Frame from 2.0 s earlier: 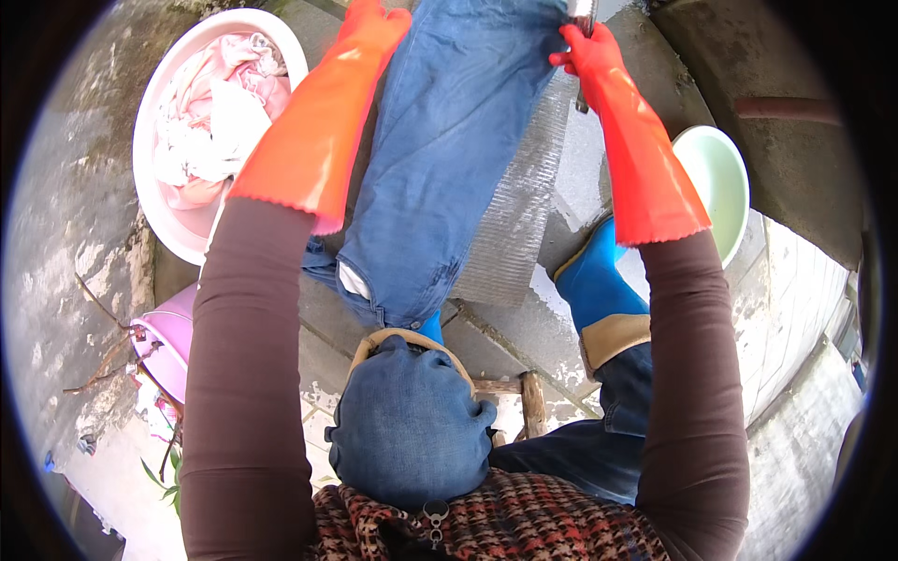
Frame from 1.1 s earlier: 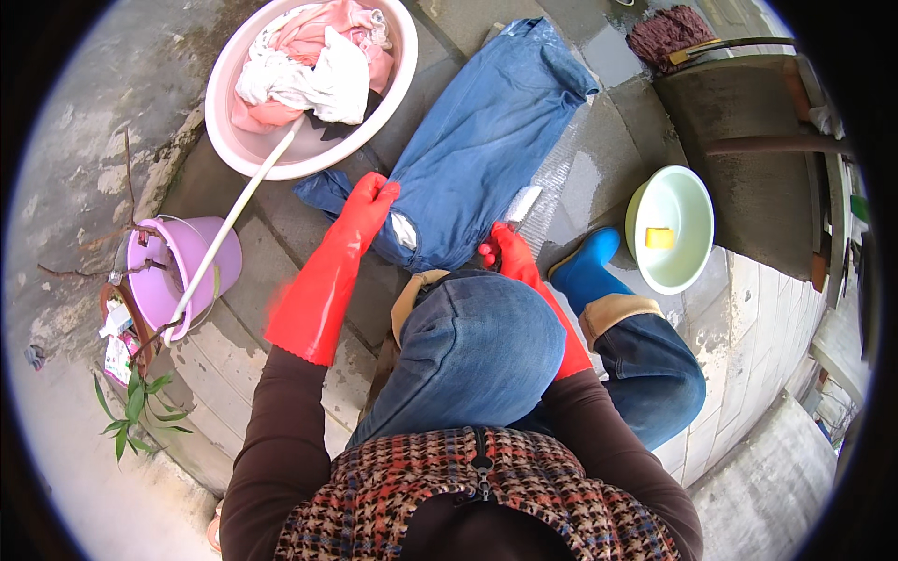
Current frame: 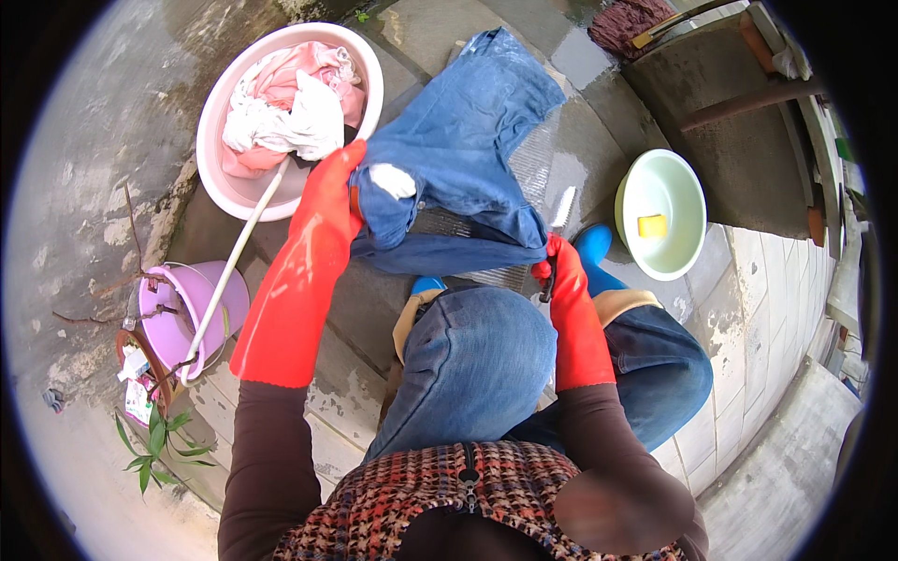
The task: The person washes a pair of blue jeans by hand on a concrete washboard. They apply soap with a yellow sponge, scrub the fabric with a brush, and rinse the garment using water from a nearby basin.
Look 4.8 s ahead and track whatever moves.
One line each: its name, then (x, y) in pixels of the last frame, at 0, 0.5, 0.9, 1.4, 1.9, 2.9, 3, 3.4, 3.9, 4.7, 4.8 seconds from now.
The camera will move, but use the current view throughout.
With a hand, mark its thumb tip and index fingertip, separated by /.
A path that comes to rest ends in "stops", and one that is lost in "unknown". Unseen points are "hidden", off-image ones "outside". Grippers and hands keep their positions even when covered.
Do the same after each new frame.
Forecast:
blue jeans: (456, 154) (469, 173) (475, 175) (470, 175) (473, 168) (476, 155) stops
scrub brush with handle: (560, 224) (570, 206) (561, 199) (556, 120) (573, 76) (526, 175) stops
yellow soap bar (sponge): (651, 226) (651, 226) (651, 226) (651, 226) (651, 226) (651, 226) (651, 226) (657, 217) (578, 146) (481, 101) (479, 99)
left hand: (357, 147)/(372, 145) (390, 233)/(373, 224) (398, 210)/(387, 213) (456, 92)/(438, 82) (462, 51)/(449, 36) (495, 243)/(503, 222) (493, 244)/(502, 223) (492, 242)/(502, 222) (450, 219)/(424, 192) (463, 220)/(434, 191) (463, 221)/(434, 192)
right hand: (540, 244)/(544, 247) (549, 227)/(550, 223) (536, 222)/(539, 225) (540, 130)/(539, 135) (556, 84)/(558, 87) (647, 221)/(652, 205) (655, 242)/(645, 218) (644, 231)/(653, 216) (579, 137)/(541, 136) (495, 102)/(511, 88) (489, 113)/(502, 94)

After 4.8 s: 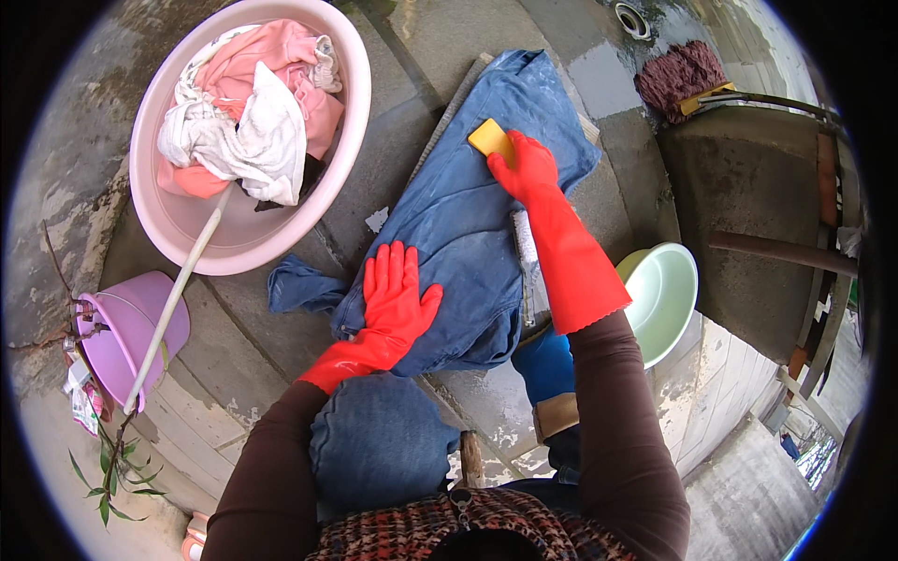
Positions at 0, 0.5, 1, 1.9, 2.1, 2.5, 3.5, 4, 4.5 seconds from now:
scrub brush with handle: (525, 255) (525, 255) (525, 255) (525, 255) (525, 255) (525, 255) (579, 257) (579, 177) (572, 192)
yellow soap bar (sponge): (492, 143) (456, 151) (452, 219) (461, 257) (546, 182) (547, 189) (638, 319) stops
left hand: (436, 288)/(408, 249) (435, 288)/(408, 249) (433, 288)/(407, 249) (408, 287)/(378, 249) (393, 301)/(368, 267) (389, 300)/(364, 267) (470, 326)/(480, 300) (476, 330)/(485, 303) (478, 330)/(486, 308)
right hand: (496, 154)/(517, 131) (458, 174)/(454, 141) (452, 241)/(446, 204) (470, 275)/(461, 241) (534, 198)/(559, 169) (537, 215)/(559, 180) (549, 264)/(577, 250) (562, 201)/(567, 178) (557, 221)/(563, 197)

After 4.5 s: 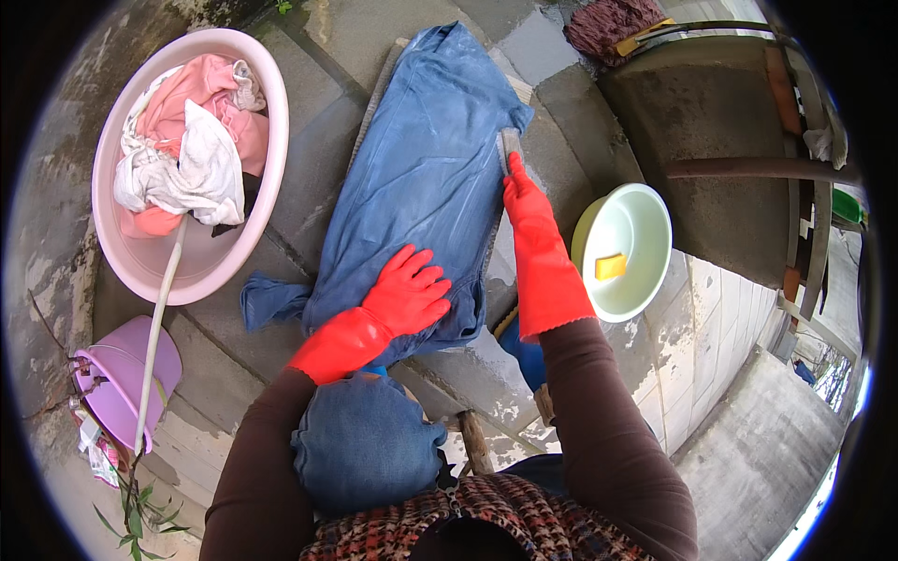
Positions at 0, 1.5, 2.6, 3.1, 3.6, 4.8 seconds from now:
scrub brush with handle: (511, 151) (463, 109) (389, 101) (429, 81) (481, 90) (448, 113)
left hand: (445, 306)/(448, 284) (384, 272)/(351, 235) (387, 268)/(353, 233) (384, 268)/(351, 233) (384, 268)/(352, 233) (253, 227)/(290, 231)
right hand: (509, 185)/(511, 160) (464, 139)/(466, 116) (398, 136)/(394, 110) (435, 111)/(430, 87) (476, 112)/(474, 87) (457, 150)/(454, 122)

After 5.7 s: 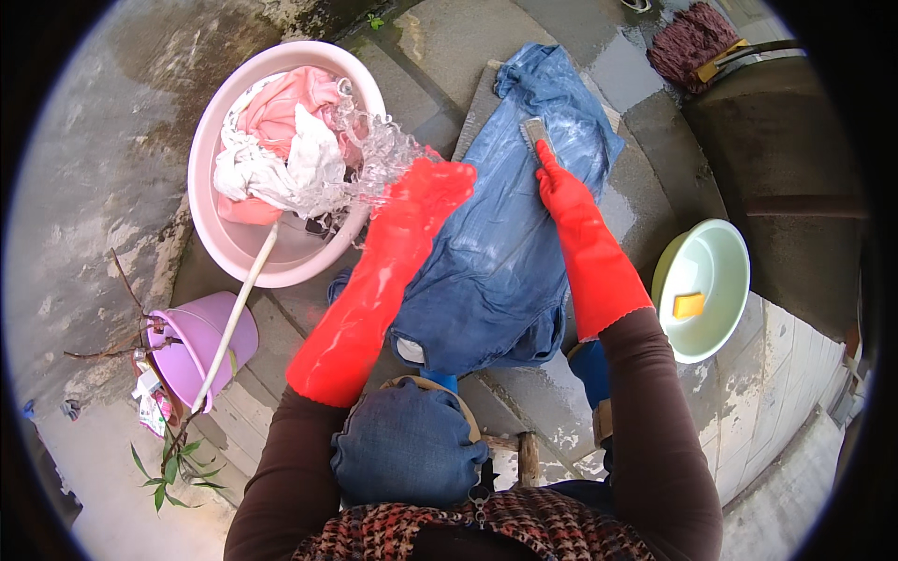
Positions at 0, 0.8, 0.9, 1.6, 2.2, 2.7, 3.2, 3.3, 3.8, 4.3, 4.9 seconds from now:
blue jeans: (498, 224) (498, 224) (498, 224) (498, 224) (499, 227) (485, 231) (539, 203) (539, 201) (528, 208) (511, 216) (518, 219)
scrub brush with handle: (537, 139) (462, 239) (520, 127) (586, 183) (521, 89) (515, 72) (646, 98) (639, 136) (536, 269) (567, 217) (514, 309)
left hand: (460, 181)/(447, 156) (469, 295)/(453, 255) (470, 294)/(453, 254) (471, 292)/(454, 252) (433, 295)/(422, 291) (392, 346)/(393, 294) (565, 380)/(579, 323) (552, 308)/(551, 283) (469, 271)/(447, 239) (473, 154)/(460, 145) (470, 143)/(452, 132)
right hand: (545, 177)/(539, 148) (487, 264)/(472, 235) (527, 178)/(517, 149) (584, 223)/(587, 190) (522, 114)/(539, 105) (508, 113)/(524, 102) (633, 112)/(639, 111) (631, 160)/(641, 155) (545, 295)/(555, 263) (561, 249)/(575, 233) (534, 328)/(537, 315)

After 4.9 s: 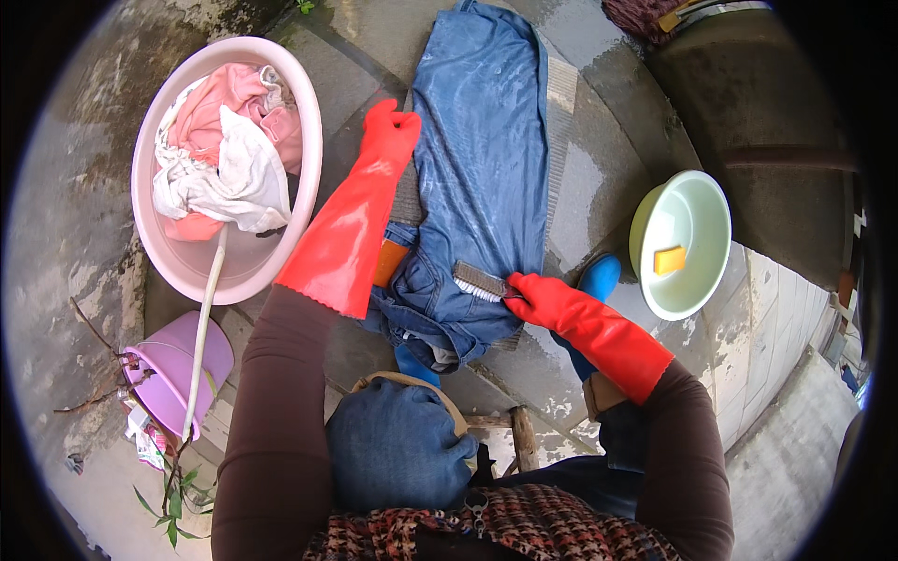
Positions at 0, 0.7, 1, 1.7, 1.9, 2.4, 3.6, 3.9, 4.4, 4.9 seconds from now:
scrub brush with handle: (485, 285) (487, 283) (482, 230) (436, 229) (445, 63) (497, 71) (545, 87) (538, 199) (505, 279) (469, 265)
left hand: (416, 116)/(397, 107) (424, 230)/(417, 224) (439, 263)/(432, 234) (436, 276)/(438, 256) stops
right hand: (509, 302)/(510, 288) (508, 303)/(510, 288) (494, 274)/(494, 240) (453, 240)/(442, 221) (452, 101)/(447, 82) (502, 107)/(495, 89) (548, 130)/(543, 106) (563, 229)/(549, 205) (533, 280)/(523, 266) (490, 263)/(485, 252)

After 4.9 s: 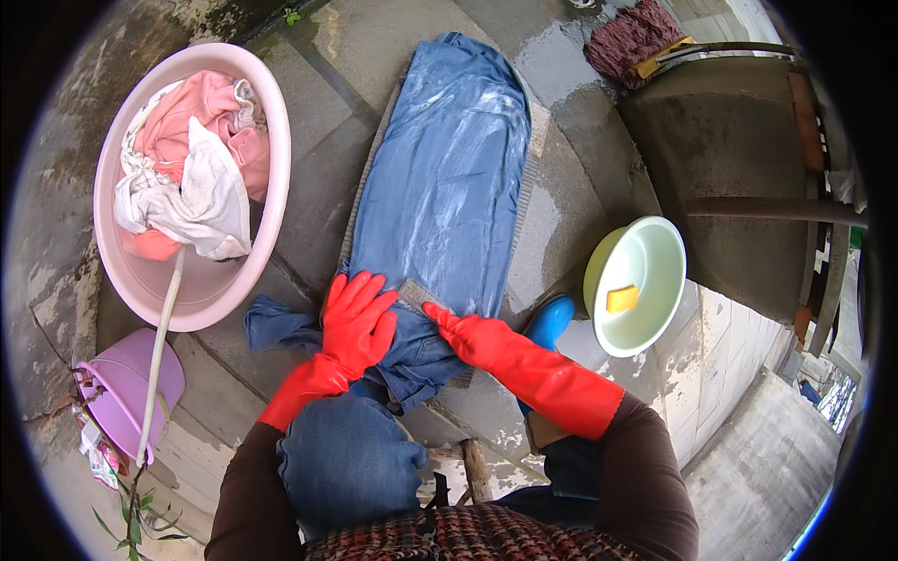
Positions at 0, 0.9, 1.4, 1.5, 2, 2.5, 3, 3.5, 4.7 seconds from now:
blue jeans: (438, 217) (438, 217) (438, 217) (438, 217) (438, 217) (438, 217) (415, 228) (308, 78) hidden
scrub brush with handle: (424, 302) (527, 125) (470, 97) (423, 170) (497, 335) (658, 311) (709, 271) (740, 312) (706, 315)
left hand: (389, 316)/(390, 297) (390, 315)/(389, 295) (387, 311)/(388, 290) (386, 310)/(387, 292) (368, 305)/(366, 280) (308, 328)/(313, 282) (368, 312)/(357, 297) unknown
right hand: (445, 301)/(440, 289) (516, 159)/(518, 136) (458, 129)/(464, 109) (426, 205)/(426, 176) (503, 380)/(506, 330) (612, 388)/(610, 328) (643, 354)/(631, 299) (650, 384)/(632, 344) (610, 382)/(596, 329)

